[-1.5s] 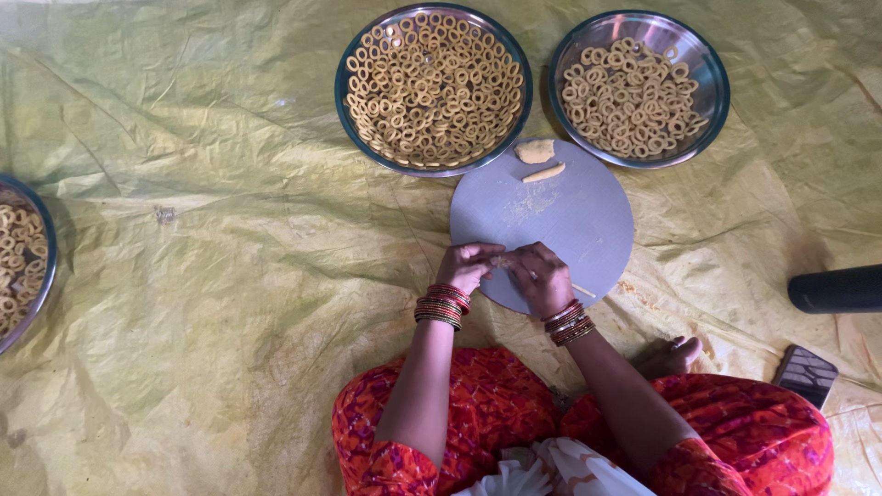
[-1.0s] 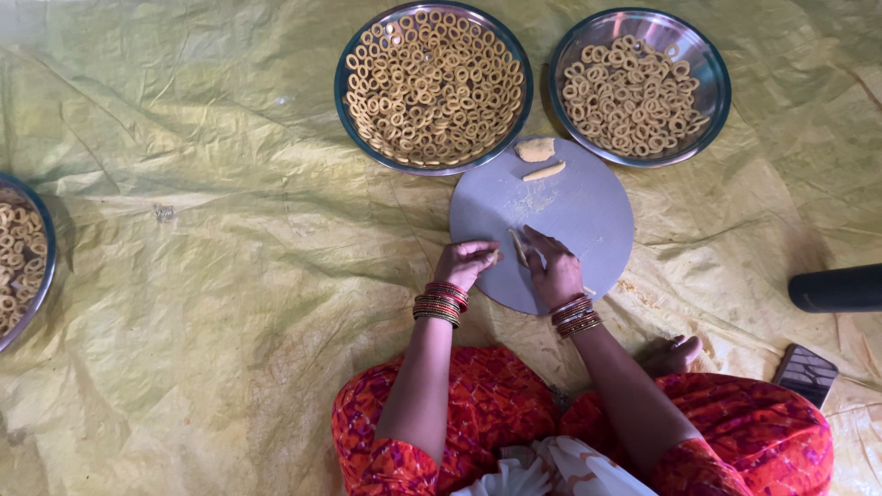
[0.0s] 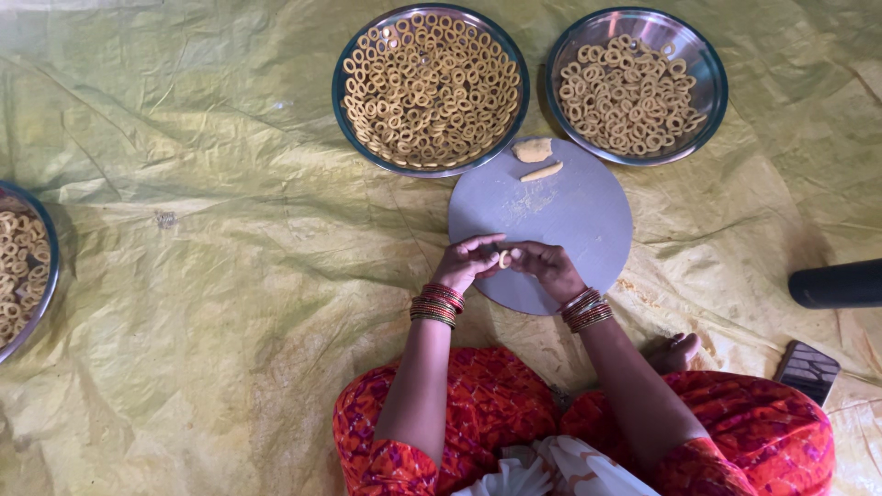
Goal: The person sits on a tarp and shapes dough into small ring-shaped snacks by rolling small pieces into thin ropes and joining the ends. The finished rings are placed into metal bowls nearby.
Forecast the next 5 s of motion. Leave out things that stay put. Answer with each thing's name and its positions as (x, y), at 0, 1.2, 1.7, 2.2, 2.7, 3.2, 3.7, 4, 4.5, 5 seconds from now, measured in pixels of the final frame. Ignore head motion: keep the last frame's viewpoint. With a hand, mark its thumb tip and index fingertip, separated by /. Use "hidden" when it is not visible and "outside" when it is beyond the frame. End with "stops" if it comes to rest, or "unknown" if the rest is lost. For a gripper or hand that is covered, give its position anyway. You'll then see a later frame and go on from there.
thin dough rope: hidden (526, 262) (517, 244) (517, 259) (520, 259) (527, 263) (521, 254) stops
left hand: (497, 255)/(502, 238) (490, 256)/(496, 252) (507, 255)/(504, 246) (483, 258)/(495, 239) (491, 267)/(502, 244) (497, 253)/(500, 242) (503, 257)/(505, 240) (504, 250)/(514, 231) (487, 249)/(480, 226) (483, 244)/(479, 223)
right hand: (520, 254)/(507, 246) (529, 256)/(525, 249) (527, 253)/(528, 240) (509, 266)/(508, 248) (511, 264)/(511, 246) (531, 250)/(525, 230) (522, 253)/(516, 233) (530, 252)/(517, 247) (569, 218)/(557, 213) (560, 109)/(558, 99)

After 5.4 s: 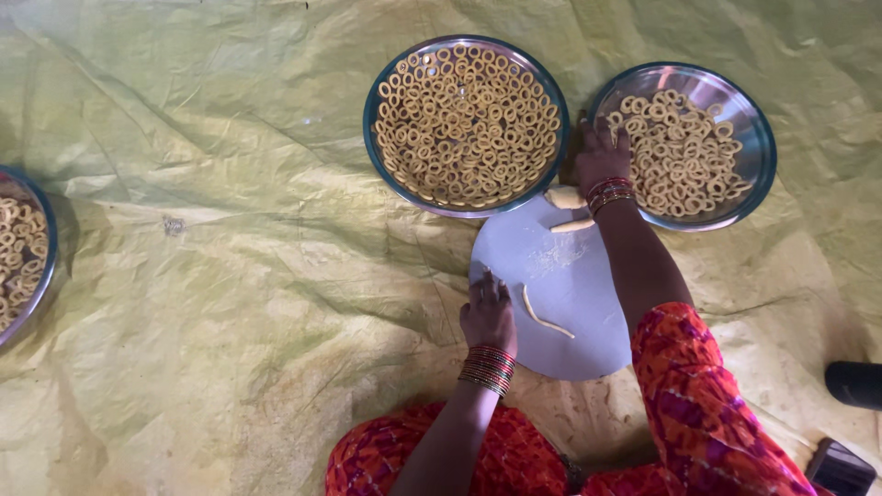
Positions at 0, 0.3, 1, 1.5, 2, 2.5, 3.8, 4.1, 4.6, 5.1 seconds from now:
thin dough rope: (540, 320) (540, 320) (540, 320) (540, 320) (580, 314) (579, 314) (585, 308) (583, 279) stops
left hand: (502, 296)/(499, 282) (503, 298)/(500, 283) (517, 324)/(502, 281) (520, 321)/(509, 282) (515, 305)/(516, 291) (536, 302)/(552, 278) (515, 306)/(502, 273) (516, 311)/(501, 273) (511, 302)/(500, 269) (507, 307)/(501, 276)
right hand: (582, 171)/(584, 160) (590, 161)/(589, 151) (708, 149)/(709, 138) (574, 334)/(581, 304) (599, 338)/(606, 311) (608, 323)/(601, 284) (533, 356)/(552, 298) (524, 293)/(558, 243) (524, 296)/(557, 247) (533, 302)/(566, 251)

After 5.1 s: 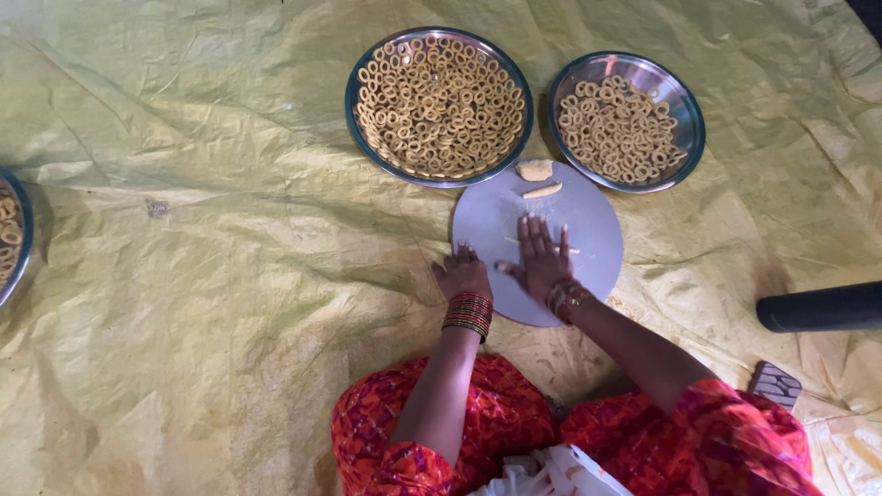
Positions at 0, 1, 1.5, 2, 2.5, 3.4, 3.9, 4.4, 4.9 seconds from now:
thin dough rope: (542, 245) (538, 283) (541, 263) (541, 258) (543, 261) (538, 295) (537, 295) (516, 292) (517, 284)
left hand: (475, 271)/(468, 244) (471, 268)/(466, 245) (470, 271)/(467, 246) (471, 274)/(466, 245) (470, 276)/(466, 245) (493, 303)/(466, 246) (495, 285)/(500, 286) (506, 283)/(505, 279) (505, 269)/(510, 266)
right hand: (499, 265)/(525, 219) (524, 335)/(537, 282) (529, 288)/(553, 240) (528, 277)/(555, 231) (535, 276)/(564, 232) (545, 347)/(566, 297) (559, 300)/(567, 275) (523, 312)/(522, 287) (533, 298)/(526, 277)

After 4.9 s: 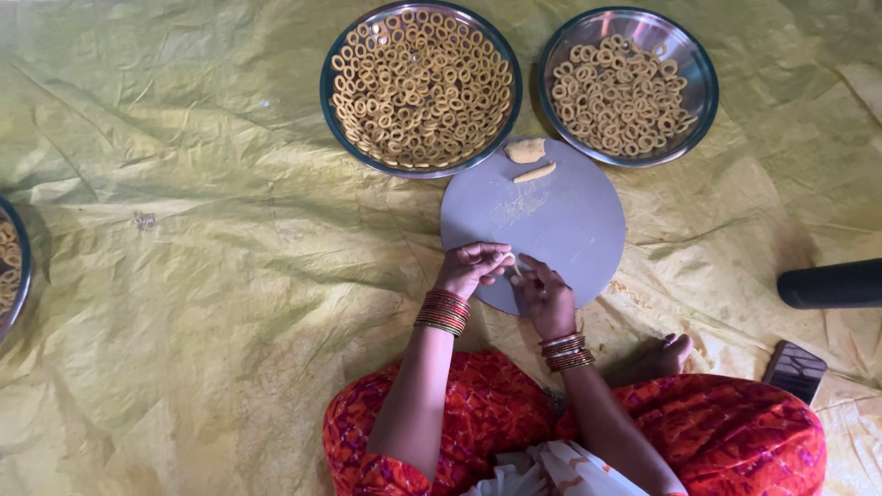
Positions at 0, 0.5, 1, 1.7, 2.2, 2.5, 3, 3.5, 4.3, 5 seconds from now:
thin dough rope: (515, 267) (511, 277) (512, 275) (527, 264) (536, 264) (529, 259) (517, 268) (517, 259) (507, 278) (520, 273)
left hand: (499, 254)/(506, 249) (501, 277)/(508, 267) (501, 273)/(503, 265) (482, 256)/(475, 243) (483, 263)/(477, 248) (481, 261)/(479, 248) (498, 257)/(506, 257) (498, 266)/(504, 265) (498, 271)/(507, 254) (505, 286)/(511, 279)
right hand: (531, 282)/(523, 261) (520, 282)/(520, 271) (521, 279)/(520, 271) (529, 282)/(539, 270) (553, 268)/(548, 261) (550, 269)/(545, 257) (532, 275)/(525, 264) (534, 273)/(533, 257) (518, 284)/(522, 273) (538, 270)/(547, 252)

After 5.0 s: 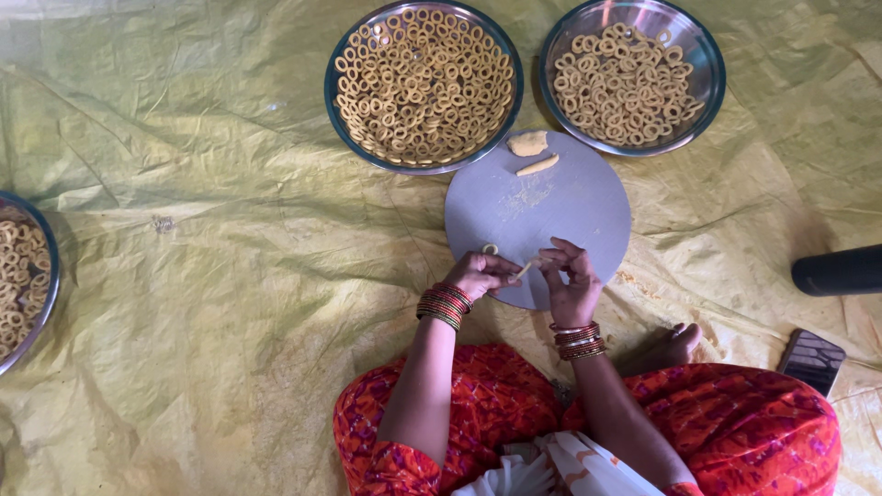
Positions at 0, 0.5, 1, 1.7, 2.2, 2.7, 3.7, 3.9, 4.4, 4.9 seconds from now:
left hand: (513, 279)/(520, 271) (510, 274)/(515, 268) (504, 258)/(507, 248) (513, 264)/(517, 259) (516, 269)/(519, 262) (507, 257)/(512, 256) (518, 261)/(518, 247) (515, 258)/(518, 247) (505, 244)/(509, 248) (479, 243)/(483, 240)
right hand: (545, 262)/(554, 244) (552, 261)/(555, 242) (531, 270)/(533, 259) (532, 273)/(542, 245) (526, 270)/(538, 247) (564, 264)/(560, 234) (540, 267)/(529, 244) (539, 266)/(520, 253) (534, 270)/(528, 260) (613, 160)/(620, 143)

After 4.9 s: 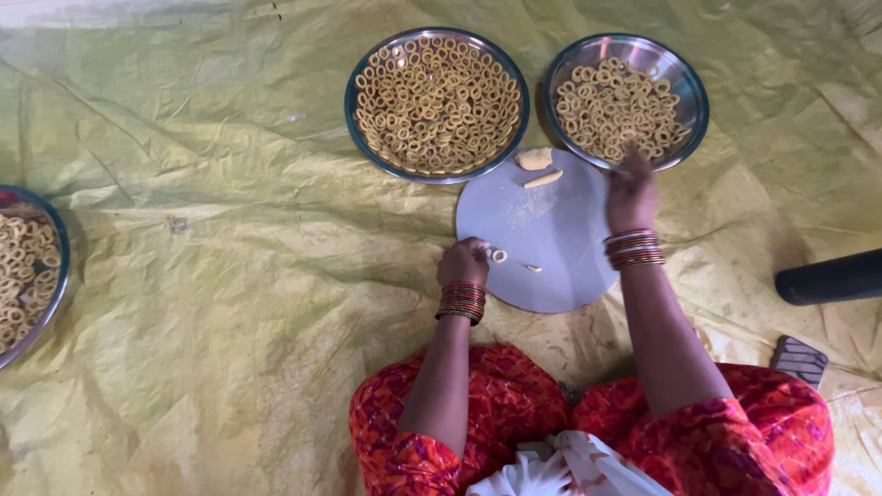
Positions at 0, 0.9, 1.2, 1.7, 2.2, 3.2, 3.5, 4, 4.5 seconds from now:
short thick dough log: (543, 179) (543, 179) (543, 179) (529, 202) (538, 242) (536, 255) (534, 254) (531, 252) (539, 233)
left hand: (483, 249)/(487, 246) (480, 254)/(490, 233) (498, 271)/(476, 227) (501, 270)/(479, 225) (487, 251)/(481, 227) (489, 249)/(484, 224) (485, 245)/(485, 226) (488, 249)/(483, 225) (488, 253)/(482, 228)
right hand: (607, 178)/(613, 163) (614, 164)/(626, 138) (556, 197)/(559, 168) (548, 217)/(540, 202) (520, 248)/(544, 205) (519, 281)/(534, 238) (514, 186)/(553, 149) (513, 287)/(539, 247) (523, 246)/(566, 214)

